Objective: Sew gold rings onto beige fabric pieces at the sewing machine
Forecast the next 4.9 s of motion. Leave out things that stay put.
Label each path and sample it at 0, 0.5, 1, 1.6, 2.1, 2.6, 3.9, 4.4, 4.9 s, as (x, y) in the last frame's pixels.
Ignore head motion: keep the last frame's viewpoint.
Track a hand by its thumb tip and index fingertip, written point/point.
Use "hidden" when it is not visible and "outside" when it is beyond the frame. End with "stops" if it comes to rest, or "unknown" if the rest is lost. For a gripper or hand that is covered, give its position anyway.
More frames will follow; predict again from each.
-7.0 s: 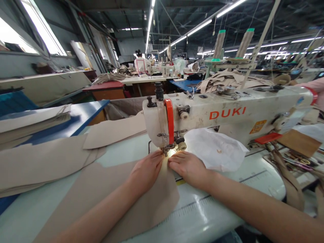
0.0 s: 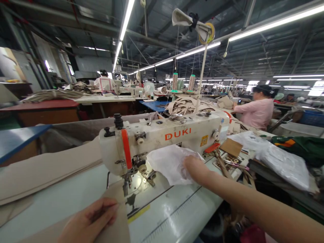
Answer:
beige fabric piece: (84, 226) outside outside outside stops
small gold ring: hidden (180, 166) (134, 207) (120, 215) (120, 217) (116, 220) hidden (116, 216) (113, 218)
small beige fabric loop: hidden hidden (120, 210) (115, 217) (115, 217) (113, 221) (116, 222) (115, 217) (114, 216)
left hand: (117, 208)/(116, 211) (118, 211)/(117, 220) (114, 220)/(120, 223) (113, 220)/(121, 218) (117, 219)/(120, 226) (116, 220)/(113, 223) (114, 233)/(113, 228) (115, 223)/(110, 218) (107, 225)/(109, 221)

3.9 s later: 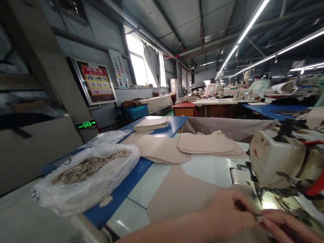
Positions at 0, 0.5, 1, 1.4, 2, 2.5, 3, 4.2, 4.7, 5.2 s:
beige fabric piece: (195, 199) (195, 199) (195, 199) (195, 199) (195, 199) (195, 206) (196, 211) (199, 207) (201, 206) (202, 205)
small gold ring: hidden (263, 212) (259, 211) (259, 209) (256, 207) (251, 203) (249, 203) hidden hidden hidden
small beige fabric loop: (257, 216) (261, 211) (260, 209) (261, 208) (260, 208) (259, 207) (256, 205) hidden hidden hidden
left hand: (256, 225)/(254, 218) (265, 218)/(255, 207) (254, 211)/(255, 209) (260, 210)/(265, 217) (257, 209)/(262, 216) (243, 213)/(245, 193) (251, 209)/(253, 207) (255, 206)/(257, 215) (259, 207)/(261, 214) (260, 208)/(261, 215)

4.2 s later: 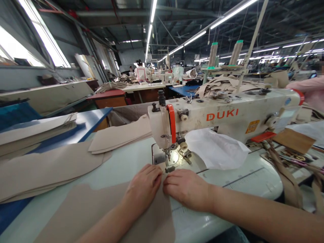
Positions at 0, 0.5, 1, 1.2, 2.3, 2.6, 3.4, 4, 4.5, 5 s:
beige fabric piece: (109, 216) (111, 212) (113, 210) (113, 210) (125, 195) (127, 189) (127, 191) (126, 191) (128, 183) (127, 189)
left hand: (161, 174)/(163, 179) (162, 172)/(165, 177) (163, 173)/(165, 177) (163, 173)/(165, 177) (167, 162)/(171, 163) (167, 158)/(170, 160) (166, 157)/(169, 159) (164, 164)/(169, 160) (165, 162)/(168, 159) (165, 160)/(169, 158)
right hand: (166, 193)/(167, 192) (167, 194)/(167, 195) (167, 193)/(167, 195) (166, 192)/(166, 194) (173, 175)/(172, 173) (172, 171)/(171, 170) (173, 171)/(171, 169) (173, 174)/(174, 173) (173, 171)/(175, 171) (172, 170)/(174, 170)

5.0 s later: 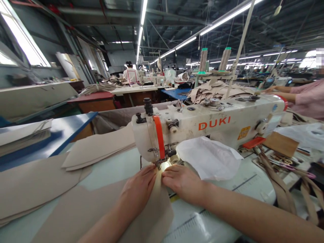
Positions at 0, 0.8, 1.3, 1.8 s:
beige fabric piece: (107, 216) outside (86, 115) (109, 141)
left hand: (156, 173)/(160, 169) outside (77, 136)/(90, 129) (127, 149)/(123, 147)
right hand: (164, 185)/(166, 184) (156, 223)/(154, 224) (155, 215)/(152, 218) unknown

